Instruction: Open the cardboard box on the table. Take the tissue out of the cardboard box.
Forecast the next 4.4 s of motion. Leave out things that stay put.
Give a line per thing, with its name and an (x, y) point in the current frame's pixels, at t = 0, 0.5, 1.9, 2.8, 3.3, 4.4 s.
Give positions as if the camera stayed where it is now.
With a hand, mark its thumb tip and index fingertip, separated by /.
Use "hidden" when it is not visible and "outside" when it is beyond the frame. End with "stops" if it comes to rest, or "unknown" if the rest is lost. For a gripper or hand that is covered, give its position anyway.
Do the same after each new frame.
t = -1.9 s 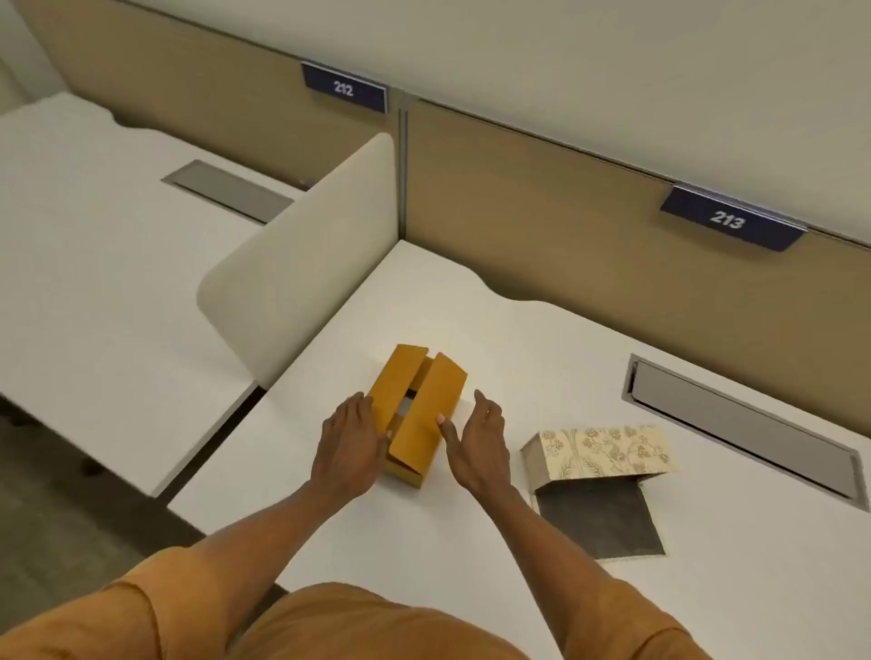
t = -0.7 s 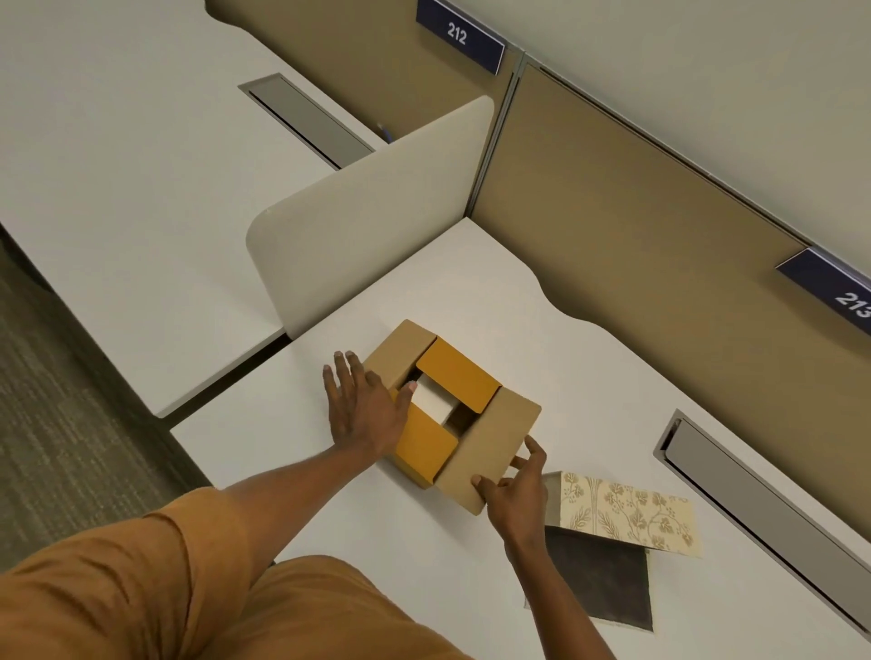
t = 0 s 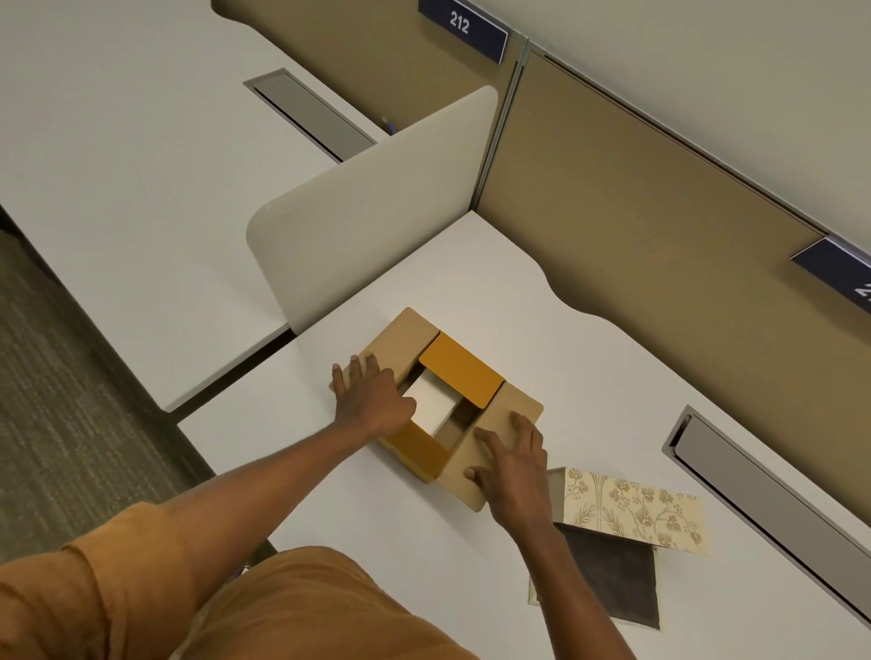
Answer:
stack of white tissues: (433, 400) (433, 400) (430, 390) (429, 391) (434, 386) (555, 471)
left hand: (401, 402)/(387, 380) (392, 468)/(384, 377) (390, 464)/(384, 378) (390, 462)/(386, 377) (390, 464)/(382, 374) (556, 469)/(523, 425)
right hand: (465, 464)/(479, 424) (481, 422)/(492, 390) (423, 401)/(467, 378) (412, 379)/(446, 398) (420, 371)/(443, 379) (541, 442)/(547, 441)

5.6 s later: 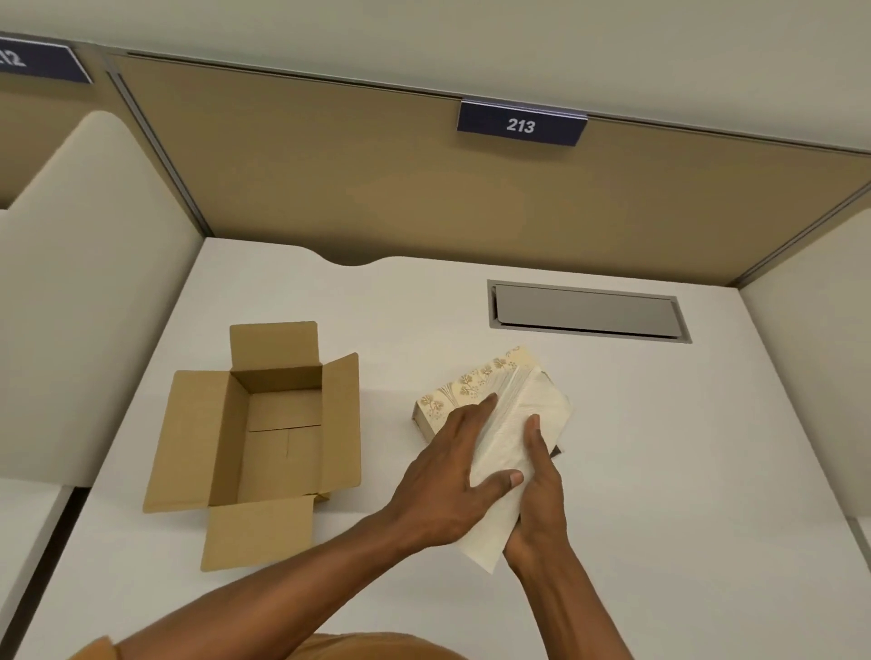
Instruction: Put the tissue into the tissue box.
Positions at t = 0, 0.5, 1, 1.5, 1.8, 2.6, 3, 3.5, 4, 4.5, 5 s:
stack of white tissues: (509, 460) (531, 473) (540, 475) (518, 462) (511, 450) (504, 440) (501, 440) hidden hidden hidden hidden
cream floral tissue box: (474, 395) (474, 395) (474, 395) (474, 395) (474, 395) (493, 401) (495, 403) (496, 420) (505, 436) (506, 440) (507, 420)
left hand: (517, 467)/(491, 392) (561, 499)/(508, 388) (549, 495)/(506, 417) (500, 479)/(469, 469) (478, 483)/(457, 481) (478, 424)/(459, 379) (481, 438)/(462, 388) (465, 513)/(473, 441) (441, 540)/(474, 486) (436, 529)/(470, 488) (441, 466)/(479, 447)
right hand: (527, 418)/(494, 419) (568, 437)/(521, 431) (568, 446)/(526, 443) (534, 452)/(526, 445) (522, 445)/(519, 442) (507, 432)/(512, 434) (507, 431)/(512, 436) (524, 459)/(522, 450) (530, 481)/(530, 465) (537, 480)/(543, 470) (546, 464)/(576, 434)

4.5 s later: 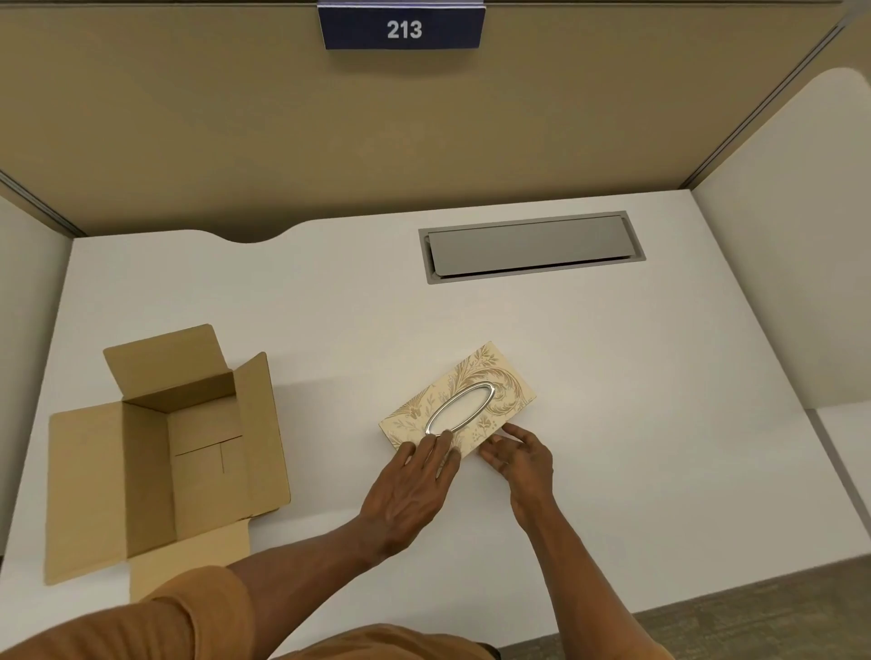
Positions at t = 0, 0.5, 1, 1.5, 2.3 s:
cream floral tissue box: (459, 407) (452, 390) (446, 360) (445, 316) (441, 295)
left hand: (395, 518)/(426, 466) (384, 456)/(427, 424) (424, 432)/(425, 379) (423, 377)/(420, 329) (419, 354)/(413, 305)
right hand: (495, 442)/(503, 428) (501, 427)/(528, 389) (483, 412)/(501, 364) (470, 373)/(494, 319) (472, 359)/(489, 297)

